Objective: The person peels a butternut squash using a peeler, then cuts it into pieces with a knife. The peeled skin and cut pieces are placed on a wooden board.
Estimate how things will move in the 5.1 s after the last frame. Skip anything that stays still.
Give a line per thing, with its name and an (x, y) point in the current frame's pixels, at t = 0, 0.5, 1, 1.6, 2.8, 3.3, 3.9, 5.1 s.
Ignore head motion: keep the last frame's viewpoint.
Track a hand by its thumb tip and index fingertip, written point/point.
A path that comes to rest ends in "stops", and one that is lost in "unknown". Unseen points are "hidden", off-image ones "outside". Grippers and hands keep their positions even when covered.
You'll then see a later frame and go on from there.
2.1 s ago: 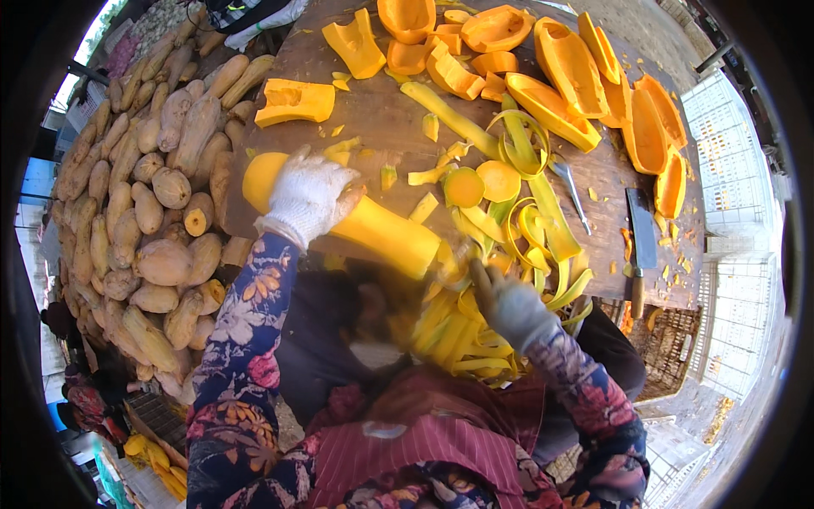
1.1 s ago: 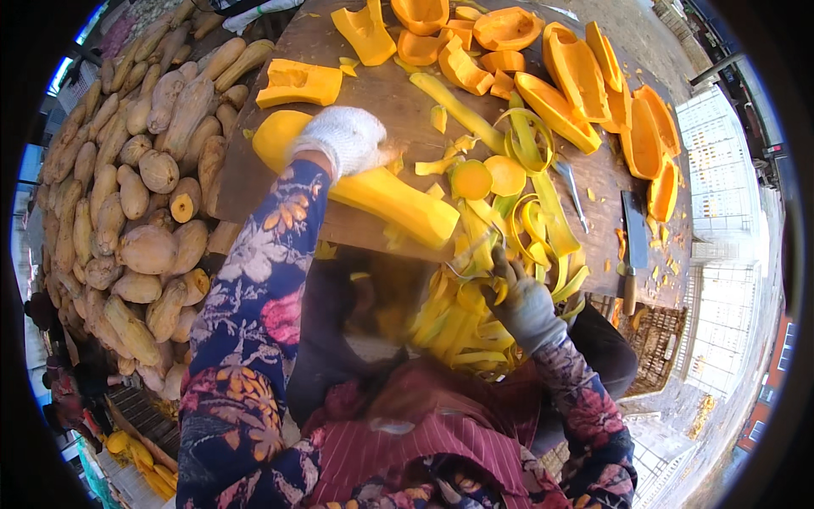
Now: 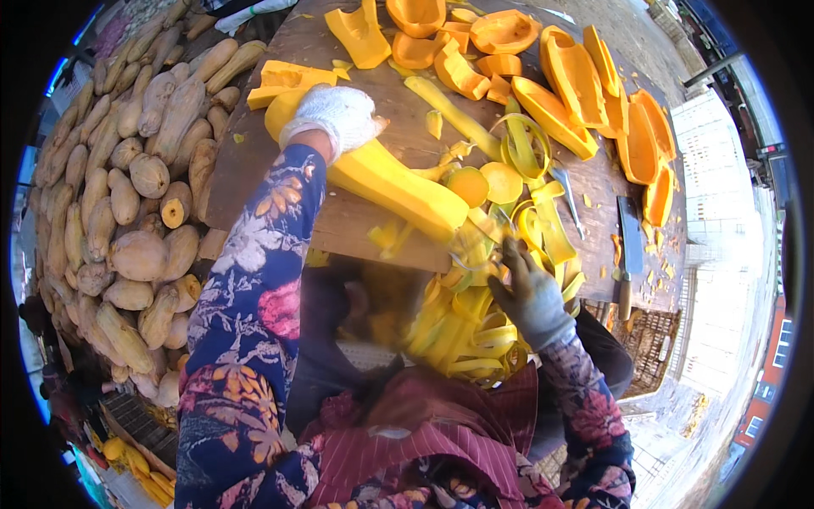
peeled butternut squash: (366, 168) (367, 167) (366, 166) (344, 186) (359, 197) (350, 211) (348, 212) (335, 230)
metal Y-shaped peeler: (485, 244) (455, 223) (435, 253) (396, 188) (477, 264) (429, 283) (450, 346) hidden
left hand: (380, 121)/(359, 116) (377, 123)/(359, 118) (373, 116)/(350, 117) (339, 152)/(337, 136) (384, 241)/(413, 193) (375, 231)/(400, 209) (368, 231)/(392, 206) (336, 241)/(381, 233)
right hand: (484, 275)/(498, 237) (458, 269)/(483, 231) (429, 286)/(461, 247) (418, 224)/(426, 177) (476, 305)/(494, 261) (451, 323)/(462, 274) (445, 344)/(451, 307) (456, 362)/(477, 315)

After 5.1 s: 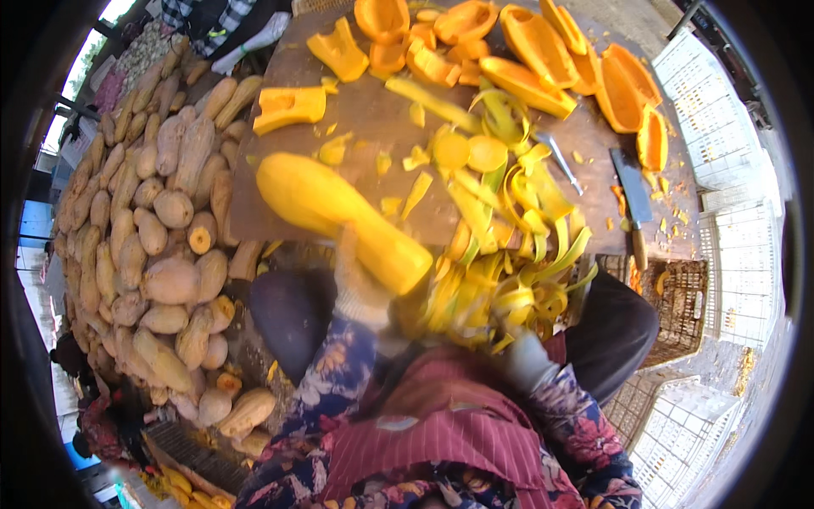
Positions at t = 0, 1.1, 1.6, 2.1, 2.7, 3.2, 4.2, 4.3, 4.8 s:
peeled butternut squash: (341, 219) (334, 231) (337, 229) (340, 225) (377, 207) (376, 208) (386, 195) (391, 200) (409, 197)
metal Y-shaped peeler: hidden (420, 302) (412, 313) (424, 310) (475, 311) (469, 280) hidden hidden (378, 134)
left hand: (342, 228)/(383, 217) (324, 252)/(375, 219) (308, 247)/(361, 204) (316, 243)/(367, 201) (395, 214)/(406, 207) (394, 218)/(410, 212) (388, 231)/(416, 220) (396, 237)/(413, 224) (410, 240)/(430, 231)
right hand: (476, 335)/(489, 285) (438, 328)/(437, 278) (442, 330)/(445, 279) (438, 332)/(439, 287) (485, 328)/(495, 282) (479, 303)/(489, 252) (427, 270)/(432, 222) (468, 331)/(473, 290) (400, 160)/(417, 129)

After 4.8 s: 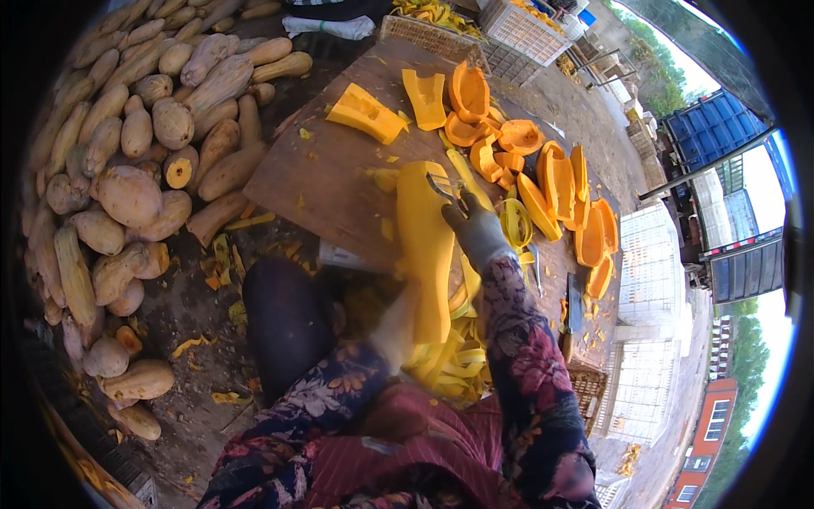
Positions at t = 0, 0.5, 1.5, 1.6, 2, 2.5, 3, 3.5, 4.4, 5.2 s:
peeled butternut squash: (426, 248) (428, 250) (449, 249) (457, 247) (469, 242) (414, 226) (411, 233) (394, 226) (343, 226) (393, 204)
metal Y-shaped peeler: (444, 191) (476, 331) (537, 267) (549, 263) stops
cleaver with wooden handle: (572, 310) (572, 310) (572, 310) (572, 310) (570, 308) (558, 256) (485, 232) (562, 292) stops
peeled squash neck piece: hidden hidden hidden hidden hidden hidden hidden (473, 227) (704, 278) hidden
left hand: (411, 283)/(429, 282) (413, 291)/(430, 287) (464, 338)/(460, 317) (474, 360)/(472, 336) (458, 272)/(486, 233) (410, 255)/(424, 205) (411, 259)/(425, 210) (403, 261)/(421, 209) (318, 194)/(308, 163) (383, 157)/(381, 140)
right hand: (448, 220)/(463, 202) (473, 352)/(475, 334) (536, 281)/(561, 270) (537, 287)/(562, 273) (555, 330)/(567, 328) (537, 307)/(542, 287) (485, 282)/(478, 275) (512, 269)/(524, 241) (679, 271)/(669, 264) (418, 257)/(411, 242)

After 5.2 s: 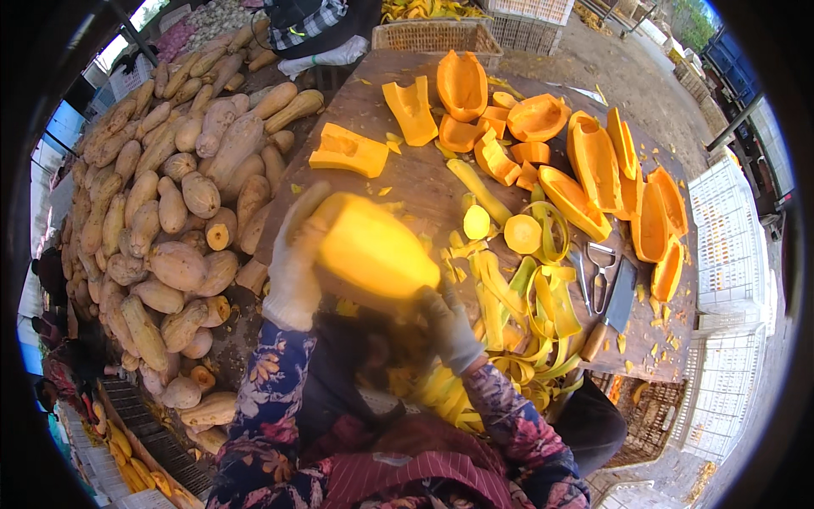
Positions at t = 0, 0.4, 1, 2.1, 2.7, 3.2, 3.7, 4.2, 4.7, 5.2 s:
peeled butternut squash: (373, 249) (414, 252) (434, 282) (433, 293) (416, 296) (368, 270) (323, 212) (325, 199) (329, 174) (343, 164)
cleaver with wooden handle: (617, 303) (617, 303) (620, 295) (467, 287) (429, 288) (372, 277) (306, 201) (286, 180) (283, 139) (296, 155)
left hand: (318, 220)/(327, 194) (414, 237)/(406, 185) (428, 257)/(410, 196) (402, 255)/(345, 206) (370, 261)/(335, 233) (396, 296)/(323, 263) (366, 243)/(302, 196) (364, 229)/(308, 186) (372, 216)/(326, 176) (370, 211)/(320, 182)
right hand: (424, 295)/(426, 274) (453, 299)/(467, 274) (586, 321)/(611, 303) (507, 372)/(500, 356) (490, 373)/(499, 358) (419, 334)/(428, 316) (347, 231)/(375, 237) (321, 208)/(343, 218) (320, 175)/(337, 183) (343, 210)/(357, 213)

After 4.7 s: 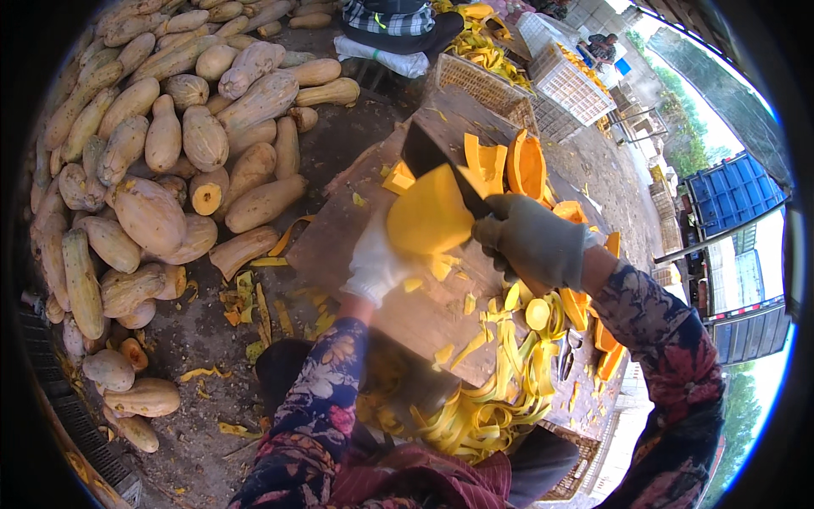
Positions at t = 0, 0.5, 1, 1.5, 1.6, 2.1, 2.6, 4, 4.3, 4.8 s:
peeled butternut squash: (430, 214) (438, 207) (427, 198) (420, 197) (421, 196) hidden hidden hidden hidden hidden
cleaver with wooden handle: (445, 172) (421, 182) (404, 191) hidden hidden hidden (424, 247) (474, 427) (424, 452) (458, 422)
squash half with seeds: hidden hidden hidden hidden hidden (413, 233) (387, 258) (404, 446) (402, 449) (410, 458)
squash half with seeds: hidden hidden hidden hidden hidden (482, 234) (510, 266) stops
left hand: (432, 262)/(391, 199) (429, 256)/(380, 201) (402, 225)/(367, 204) (432, 231)/(365, 168) (438, 231)/(374, 162) (450, 250)/(423, 181) (371, 286)/(380, 221) (419, 441)/(416, 419) (406, 448)/(412, 431) (425, 462)/(419, 428)
right hand: (474, 234)/(475, 244) (455, 266)/(451, 267) (428, 262)/(427, 269) (419, 271)/(424, 282) (413, 276)/(418, 283) (407, 297)/(401, 288) (415, 285)/(408, 278) (464, 460)/(477, 436) (458, 474)/(467, 451) (454, 468)/(470, 448)

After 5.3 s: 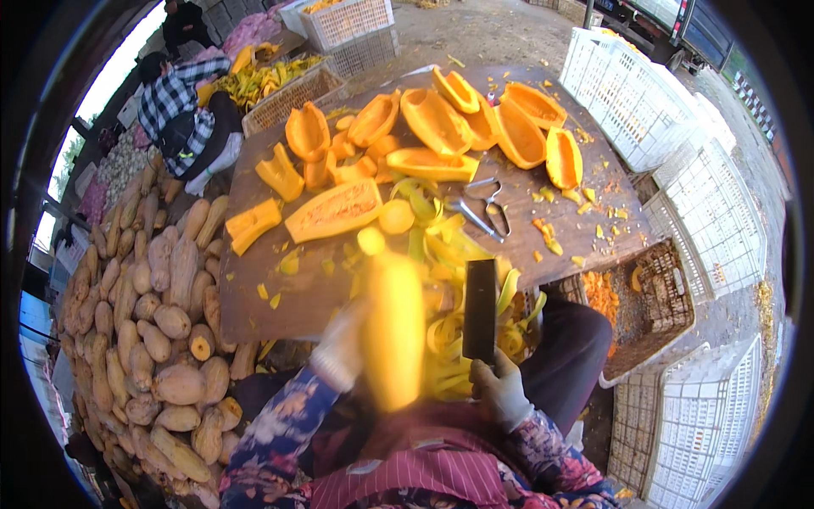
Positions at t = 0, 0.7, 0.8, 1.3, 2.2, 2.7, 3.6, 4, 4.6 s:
cleaver with wooden handle: (480, 313) (540, 262) (531, 258) (442, 247) (496, 265) (474, 327) (433, 236) hidden hidden
squash half with seeds: (393, 328) (522, 182) (522, 182) (522, 182) (522, 182) (522, 182) hidden hidden hidden
pile of squash peels: (455, 280) (455, 280) (447, 304) (455, 324) (462, 321) (440, 319) (447, 327) hidden hidden
left hand: (369, 304)/(381, 293) (421, 226)/(387, 208) (391, 242)/(358, 231) (421, 248)/(399, 224) (457, 346)/(460, 327) (408, 298)/(386, 268) (256, 424)/(244, 418) (261, 502)/outside outside
right hand: (476, 364)/(475, 352) (540, 318)/(537, 307) (530, 308)/(525, 298) (477, 273)/(474, 264) (526, 307)/(522, 281) (517, 347)/(508, 328) (428, 268)/(420, 246) (363, 309)/(360, 280) (387, 292)/(388, 275)

